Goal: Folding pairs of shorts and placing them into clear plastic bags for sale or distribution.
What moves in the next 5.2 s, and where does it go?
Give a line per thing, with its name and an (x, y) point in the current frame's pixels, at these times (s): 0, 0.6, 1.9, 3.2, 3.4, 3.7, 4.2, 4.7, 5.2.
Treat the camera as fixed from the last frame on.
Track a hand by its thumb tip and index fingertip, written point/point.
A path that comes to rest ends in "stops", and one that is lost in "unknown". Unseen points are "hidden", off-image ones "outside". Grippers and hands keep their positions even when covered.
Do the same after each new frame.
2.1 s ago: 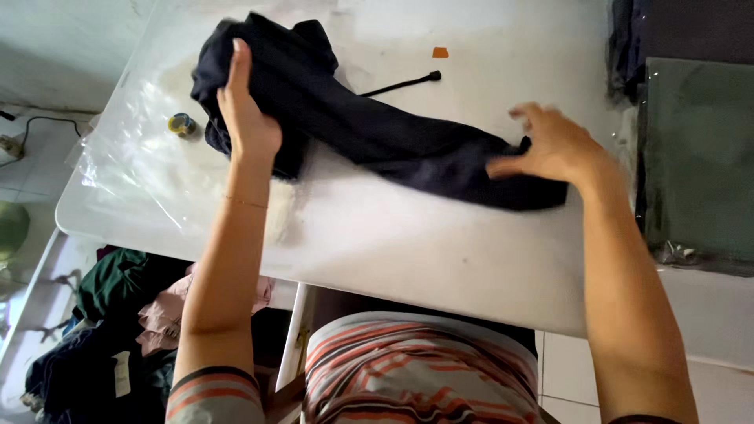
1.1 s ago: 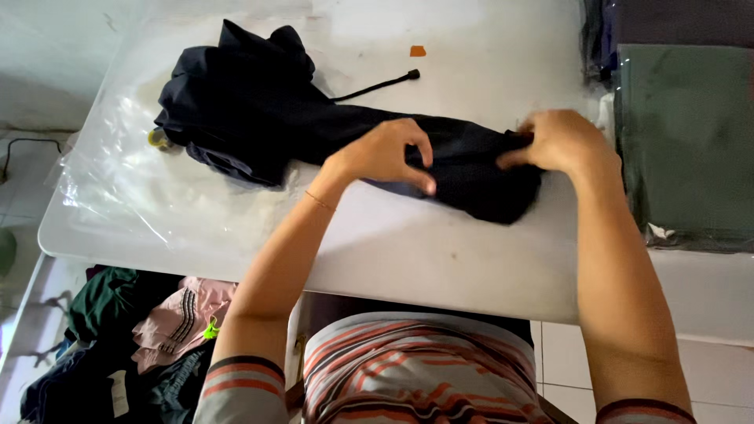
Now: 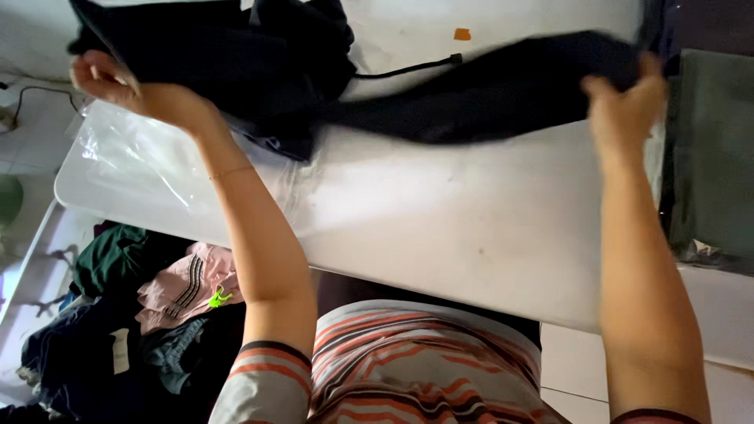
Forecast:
dark navy track pants: (318, 100) (359, 109) (372, 128) (344, 131) (313, 123) (316, 91) (317, 125) (325, 113) (333, 163)
left hand: (129, 46)/(91, 51) (376, 58)/(352, 51) (188, 34)/(157, 14) (361, 132)/(339, 67) (389, 155)/(388, 140) (179, 51)/(190, 33) (231, 112)/(235, 74) (213, 129)/(228, 111) (310, 116)/(326, 101)
right hand: (600, 81)/(633, 51) (608, 90)/(605, 72) (486, 138)/(503, 113) (553, 83)/(551, 78) (584, 81)/(589, 75) (618, 89)/(612, 70) (573, 96)/(583, 101) (642, 76)/(619, 81) (552, 128)/(534, 100)

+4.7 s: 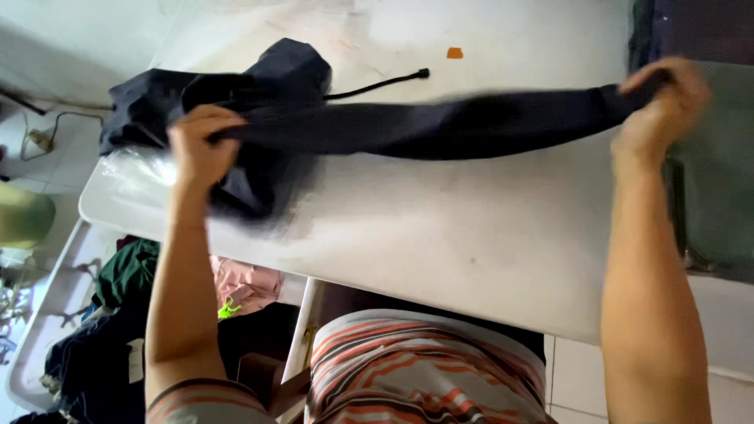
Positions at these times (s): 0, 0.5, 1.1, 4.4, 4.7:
dark navy track pants: (324, 127) (335, 174) (331, 119) (331, 154) (332, 158)
left hand: (221, 145)/(235, 129) (311, 131)/(326, 116) (384, 183)/(385, 159) (435, 182)/(445, 162) (395, 166)/(405, 157)
right hand: (633, 82)/(611, 87) (548, 135)/(530, 109) (510, 132)/(520, 128) (537, 92)/(493, 108) (513, 111)/(505, 112)

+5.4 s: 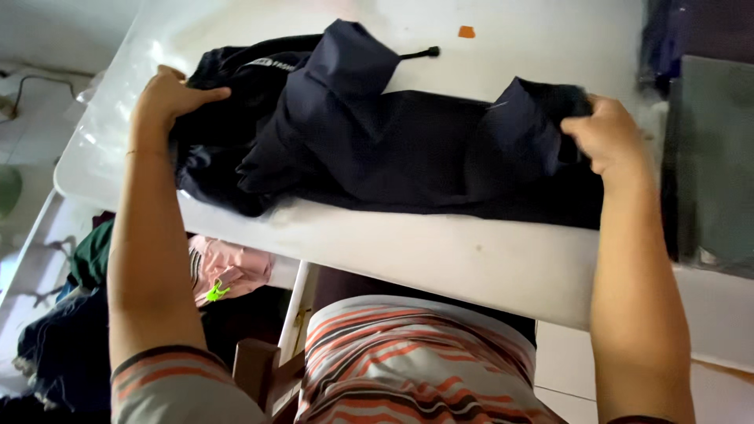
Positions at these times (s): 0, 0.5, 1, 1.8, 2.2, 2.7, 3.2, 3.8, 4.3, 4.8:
dark navy track pants: (371, 141) (385, 152) (388, 153) (393, 150) (389, 155) (389, 143) (386, 141) (379, 141) (386, 146) (390, 146)
left hand: (225, 94)/(163, 75) (455, 93)/(457, 80) (426, 108)/(426, 101) (414, 76)/(411, 81) (416, 104)/(412, 95) (489, 186)/(486, 129) (488, 187)/(479, 125) (458, 131)/(453, 109) (499, 199)/(499, 184) (498, 208)/(491, 206)
right hand: (567, 128)/(568, 109) (546, 153)/(550, 144) (558, 131)/(569, 120) (608, 136)/(630, 113) (585, 175)/(617, 127) (579, 176)/(582, 169) (568, 163)/(565, 168) (611, 122)/(634, 112) (594, 135)/(619, 139) (598, 120)/(613, 112)

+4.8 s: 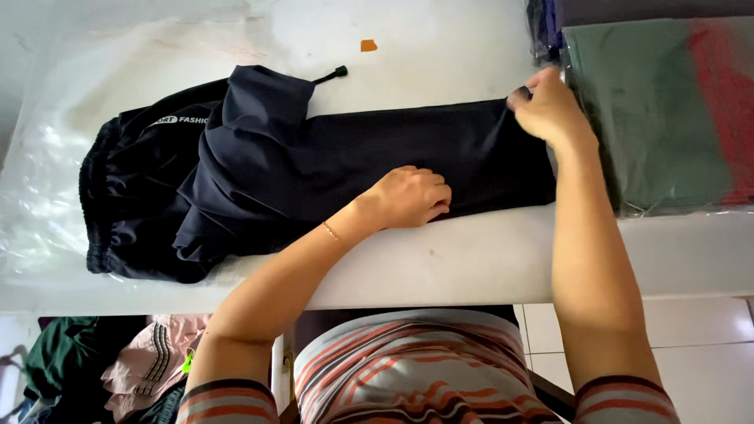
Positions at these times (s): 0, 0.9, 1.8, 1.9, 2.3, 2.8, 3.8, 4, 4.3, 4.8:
left hand: (447, 205)/(440, 204) (358, 114)/(356, 115) (474, 210)/(469, 196) (478, 206)/(473, 194) (472, 209)/(467, 194) (502, 183)/(508, 183) (430, 105)/(425, 107) (436, 108)/(428, 103) (441, 117)/(433, 117) (442, 116)/(435, 116)
right hand: (513, 101)/(525, 91) (529, 108)/(543, 98) (523, 133)/(544, 130) (509, 124)/(534, 122) (500, 138)/(524, 88) (512, 111)/(512, 101) (535, 100)/(526, 100) (533, 95)/(527, 99) (522, 103)/(524, 105) (541, 82)/(544, 100)

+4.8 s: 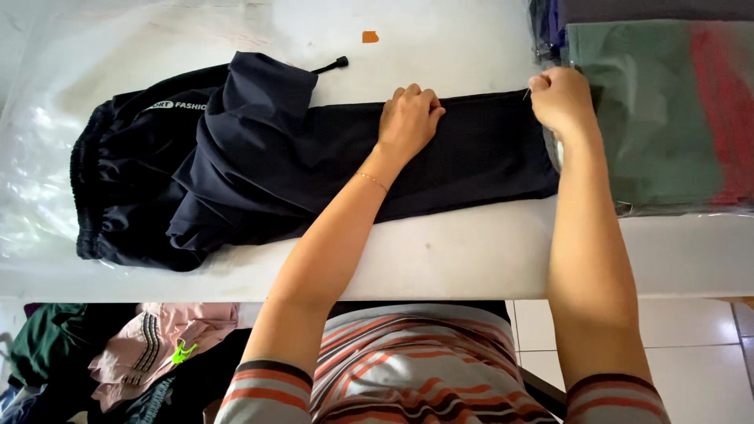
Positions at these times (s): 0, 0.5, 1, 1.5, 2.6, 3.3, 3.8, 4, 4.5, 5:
left hand: (441, 110)/(434, 109) (440, 106)/(429, 108) (416, 109)/(403, 104) (421, 113)/(415, 98) (137, 134)/(120, 132) (332, 160)/(319, 163) unknown
right hand: (540, 78)/(543, 96) (481, 135)/(460, 85) (540, 101)/(527, 96) (447, 121)/(456, 104) (359, 159)/(352, 149) (360, 153)/(357, 151) (362, 158)/(361, 157) (362, 156)/(361, 156) (361, 155)/(356, 154) (357, 152)/(352, 152)

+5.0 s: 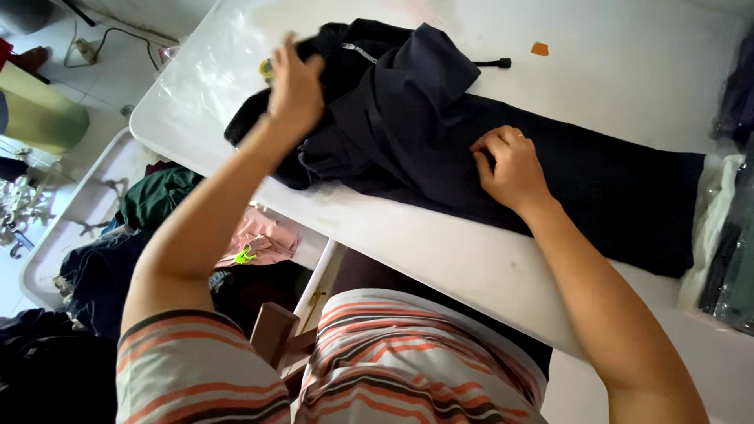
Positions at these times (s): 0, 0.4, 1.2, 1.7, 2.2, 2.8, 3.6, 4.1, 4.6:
dark navy track pants: (448, 151) (449, 153) (449, 153) (451, 154) (410, 144) (415, 130) (415, 131) (400, 137) (404, 134)
small yellow tape roll with blue dispenser: (267, 69) (297, 47) (348, 9) outside stops
left hand: (324, 91)/(322, 76) (267, 44)/(259, 49) outside (318, 48)/(286, 50) outside (454, 221)/(475, 183) (545, 226)/(549, 227) (459, 95)/(451, 100) (450, 93)/(446, 72)
right hand: (479, 153)/(475, 151) (479, 157)/(476, 153) (480, 160)/(476, 155) (479, 155)/(479, 154) (477, 157)/(478, 156) (557, 149)/(550, 126) (648, 137)/(660, 128) (625, 142)/(635, 138) (597, 134)/(609, 146)

